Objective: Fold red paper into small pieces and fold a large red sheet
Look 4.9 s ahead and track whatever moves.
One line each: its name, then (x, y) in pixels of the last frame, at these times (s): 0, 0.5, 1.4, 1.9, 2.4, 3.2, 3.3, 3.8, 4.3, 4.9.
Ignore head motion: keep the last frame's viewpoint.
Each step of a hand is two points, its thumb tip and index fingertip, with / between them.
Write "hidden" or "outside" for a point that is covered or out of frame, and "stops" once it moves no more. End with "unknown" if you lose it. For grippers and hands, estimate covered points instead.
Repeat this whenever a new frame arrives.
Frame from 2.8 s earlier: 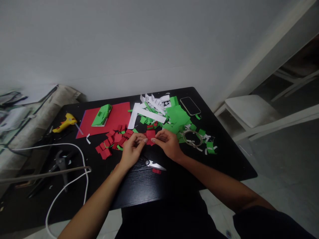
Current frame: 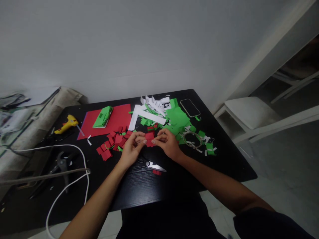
black-handled scissors: (150, 165) (150, 165) (150, 165) (150, 165) (150, 165) (150, 165) (150, 165) (150, 165) (146, 162) (134, 157)
creased red paper strip: (150, 139) (151, 137) (146, 137) (149, 137) (149, 138) (150, 135) (151, 135) (153, 132) (160, 128) (161, 132)
left hand: (147, 140)/(144, 135) (148, 140)/(144, 134) (140, 136)/(139, 135) (142, 136)/(140, 135) (141, 136)/(140, 135) (141, 135)/(141, 134) (141, 134)/(140, 131) (126, 160)/(134, 154) (125, 165)/(130, 160) (133, 177)/(127, 170)
right hand: (151, 141)/(159, 135) (151, 143)/(153, 132) (150, 147)/(152, 132) (154, 135)/(156, 136) (154, 138)/(153, 133) (154, 140)/(152, 132) (154, 140)/(153, 131) (157, 133)/(157, 129) (157, 132)/(160, 126) (157, 137)/(161, 127)

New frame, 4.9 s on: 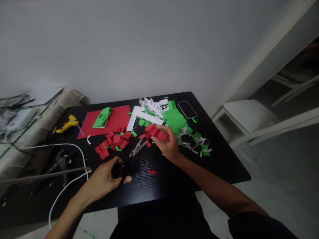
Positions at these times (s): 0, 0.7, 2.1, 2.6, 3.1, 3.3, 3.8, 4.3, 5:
black-handled scissors: (131, 156) (136, 149) (136, 149) (136, 149) (136, 150) (135, 150) (133, 146) (128, 146) (128, 137)
creased red paper strip: (157, 133) (154, 136) (152, 138) (152, 138) (152, 139) (153, 140) (154, 139) (151, 140) (146, 143)
left hand: (129, 176)/(123, 169) (135, 163)/(129, 165) (130, 162)/(128, 165) (130, 163)/(128, 167) (131, 163)/(128, 167) (131, 162)/(128, 167) (137, 161)/(128, 168) (139, 158)/(137, 160) (143, 148)/(137, 146)
right hand: (153, 137)/(157, 128) (152, 140)/(153, 130) (151, 143)/(149, 133) (151, 143)/(148, 133) (150, 143)/(148, 133) (151, 143)/(148, 133) (149, 143)/(150, 134) (152, 140)/(148, 137) (146, 145)/(154, 136)

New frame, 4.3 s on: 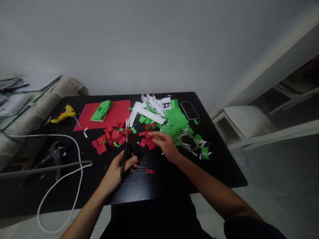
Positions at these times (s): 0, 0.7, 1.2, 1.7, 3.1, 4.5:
black-handled scissors: (127, 143) (128, 133) (126, 127) (132, 144) (141, 146) (141, 146)
creased red paper strip: (151, 139) (146, 141) (143, 143) (154, 129) (152, 134) (152, 135)
left hand: (137, 156)/(135, 158) (142, 147)/(136, 144) (139, 140)/(133, 137) (133, 159)/(126, 166) (139, 159)/(131, 165) (137, 158)/(131, 165)
right hand: (152, 139)/(148, 135) (147, 144)/(154, 135) (143, 153)/(144, 139) (153, 134)/(156, 126) (148, 141)/(152, 130) (148, 141)/(152, 130)

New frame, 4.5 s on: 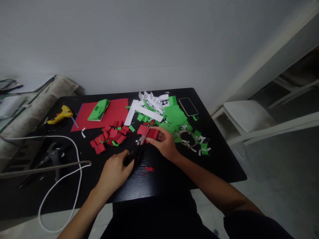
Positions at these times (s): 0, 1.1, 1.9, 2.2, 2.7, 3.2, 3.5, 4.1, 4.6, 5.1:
black-handled scissors: (140, 145) (131, 136) hidden hidden (136, 127) stops
creased red paper strip: (150, 133) (150, 134) (149, 132) (145, 133) (147, 135) (147, 136) (147, 138) stops
left hand: (136, 157)/(130, 164) (128, 148)/(123, 150) (149, 133)/(147, 131) (144, 131)/(142, 131) (146, 133)/(144, 134) (147, 135)/(146, 133) (145, 135)/(147, 136) (146, 135)/(147, 134) (147, 137)/(147, 137) (147, 137)/(146, 136)
right hand: (146, 139)/(150, 128) (149, 132)/(148, 132) (153, 127)/(149, 135) (149, 133)/(146, 131) (146, 138)/(146, 134) (148, 135)/(150, 135) (151, 135)/(150, 136) stops

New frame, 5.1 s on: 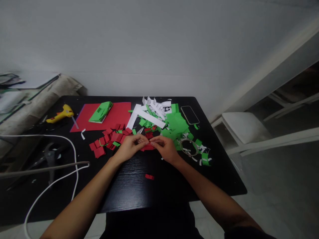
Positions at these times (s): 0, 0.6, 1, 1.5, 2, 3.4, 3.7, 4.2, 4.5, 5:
creased red paper strip: (148, 145) (147, 145) (150, 145) (148, 144) (148, 142) (150, 139) (151, 139) (151, 138) (152, 139) (151, 141)
left hand: (149, 143)/(148, 142) (148, 140)/(148, 141) (150, 143)/(150, 141) (149, 141)/(149, 140) (147, 138)/(145, 136) (148, 140)/(148, 138) (150, 141)/(147, 139) (150, 142)/(149, 135) (148, 141)/(150, 134) (150, 142)/(149, 141)
right hand: (151, 143)/(149, 142) (149, 144)/(149, 143) (150, 142)/(152, 140) (150, 143)/(150, 141) (151, 145)/(148, 141) (151, 142)/(151, 138) (151, 142)/(152, 138) (153, 143)/(152, 136) (154, 140)/(157, 133) (151, 143)/(152, 139)

